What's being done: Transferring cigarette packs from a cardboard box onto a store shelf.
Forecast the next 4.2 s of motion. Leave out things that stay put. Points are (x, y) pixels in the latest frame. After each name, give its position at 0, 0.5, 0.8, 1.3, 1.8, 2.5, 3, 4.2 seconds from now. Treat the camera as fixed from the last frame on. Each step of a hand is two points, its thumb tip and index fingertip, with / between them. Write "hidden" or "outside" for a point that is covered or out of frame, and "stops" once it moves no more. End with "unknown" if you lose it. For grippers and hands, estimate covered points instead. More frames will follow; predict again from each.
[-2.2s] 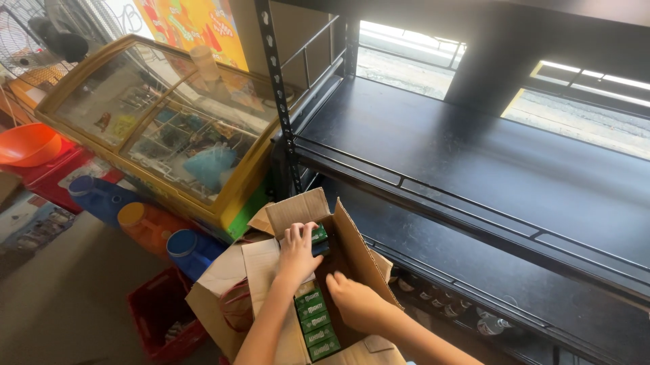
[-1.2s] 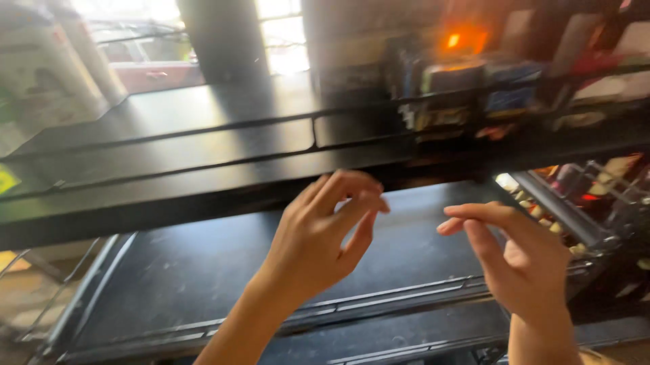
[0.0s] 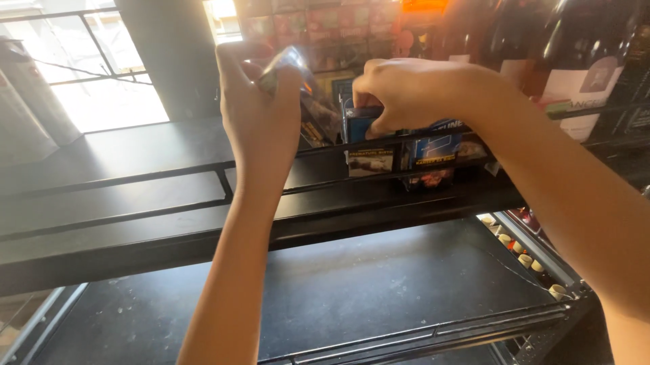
dark blue cigarette pack: (303, 101) (157, 130) outside outside outside outside outside outside
dark blue cigarette pack: (370, 142) (310, 74) (174, 209) outside outside hidden hidden hidden
left hand: (294, 71)/(268, 55) (84, 145)/(85, 128) outside outside outside outside outside outside
right hand: (374, 132)/(362, 104) (359, 74)/(376, 81) (229, 187)/(214, 152) outside outside outside outside outside

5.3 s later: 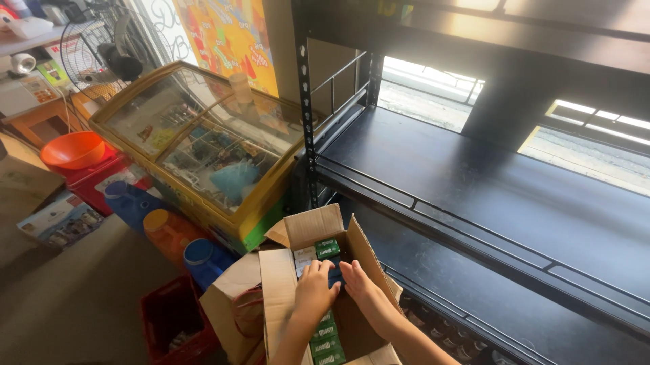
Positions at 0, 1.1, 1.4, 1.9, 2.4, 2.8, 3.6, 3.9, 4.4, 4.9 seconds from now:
dark blue cigarette pack: (333, 277) hidden hidden hidden hidden hidden hidden hidden (360, 299) (360, 299)
dark blue cigarette pack: hidden hidden outside outside outside outside (648, 216) (369, 324) (331, 346) (358, 335)
dark blue cigarette pack: hidden hidden hidden outside outside outside outside (412, 315) (361, 307) (367, 306)
left hand: (337, 287)/(332, 269) outside outside outside outside outside (583, 198)/(569, 141) (357, 313)/(343, 292) (323, 341)/(312, 326) (350, 330)/(340, 316)
right hand: (359, 265)/(341, 265) outside outside outside outside outside outside (419, 314)/(399, 286) (375, 310)/(366, 300) (371, 314)/(369, 304)

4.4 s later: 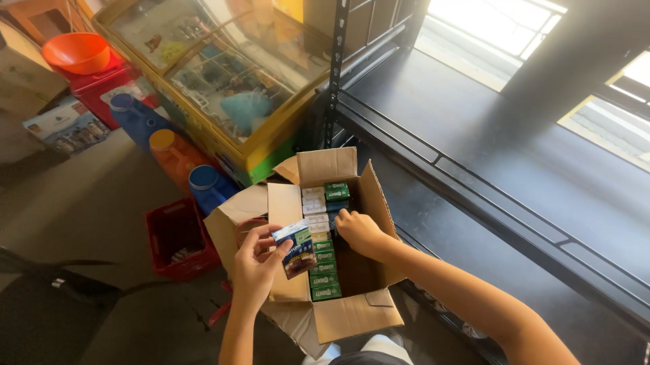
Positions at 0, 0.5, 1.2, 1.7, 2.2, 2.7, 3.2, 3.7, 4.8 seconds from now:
dark blue cigarette pack: (296, 248) (325, 244) (341, 236) (342, 235) hidden hidden hidden hidden hidden
left hand: (289, 243)/(281, 230) (319, 239)/(311, 226) (333, 243)/(333, 229) (338, 230)/(335, 213) (395, 191)/(403, 179) outside outside outside outside
right hand: (352, 234)/(344, 224) (347, 237)/(347, 228) (405, 287)/(366, 250) unknown

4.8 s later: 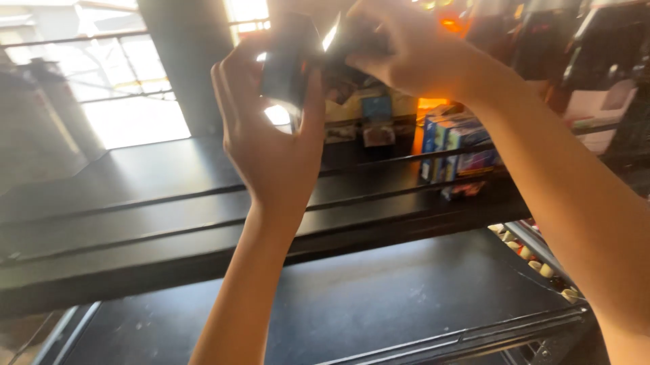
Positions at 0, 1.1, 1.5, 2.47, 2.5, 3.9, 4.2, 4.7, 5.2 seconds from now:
dark blue cigarette pack: (289, 71) outside outside outside outside outside outside outside outside
dark blue cigarette pack: (350, 56) outside outside outside outside hidden hidden outside outside
left hand: (314, 77)/(266, 52) outside outside outside outside outside outside outside outside
right hand: (357, 70)/(352, 34) outside outside outside outside outside outside outside outside

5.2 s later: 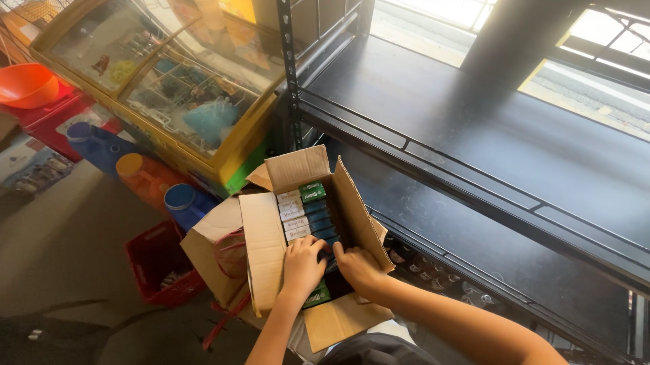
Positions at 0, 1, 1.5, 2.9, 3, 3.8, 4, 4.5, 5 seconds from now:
dark blue cigarette pack: hidden hidden hidden outside outside outside outside outside (527, 168)
left hand: (326, 257)/(326, 250) (322, 269)/(329, 244) (355, 246)/(353, 225) outside outside outside outside outside (538, 173)/(516, 124)
right hand: (348, 265)/(343, 254) (332, 273)/(332, 240) (378, 267)/(363, 245) outside outside outside outside outside outside

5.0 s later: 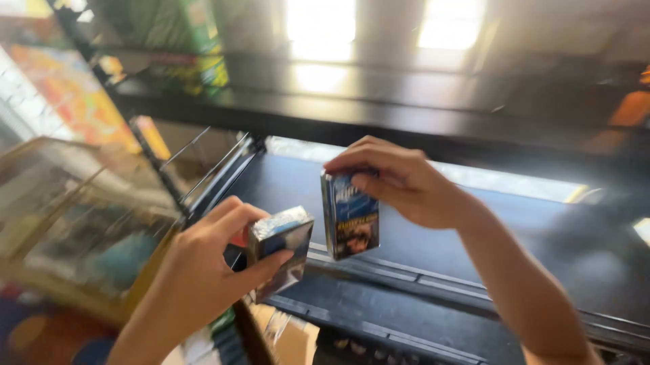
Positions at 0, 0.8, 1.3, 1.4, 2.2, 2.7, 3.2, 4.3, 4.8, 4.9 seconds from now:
dark blue cigarette pack: (281, 251) (239, 358) (278, 343) (281, 346) outside outside outside outside stops
blue Fortune cigarette pack: (351, 213) outside outside outside outside outside outside outside outside outside
left hand: (288, 253)/(266, 225) (209, 353)/(227, 362) outside outside outside outside outside outside outside outside
right hand: (355, 181)/(331, 170) (259, 338)/(256, 335) (294, 337)/(296, 324) (295, 340)/(297, 325) outside/(285, 363) (295, 318)/(297, 332) outside/(297, 344) outside outside/(311, 351) outside/(315, 362)

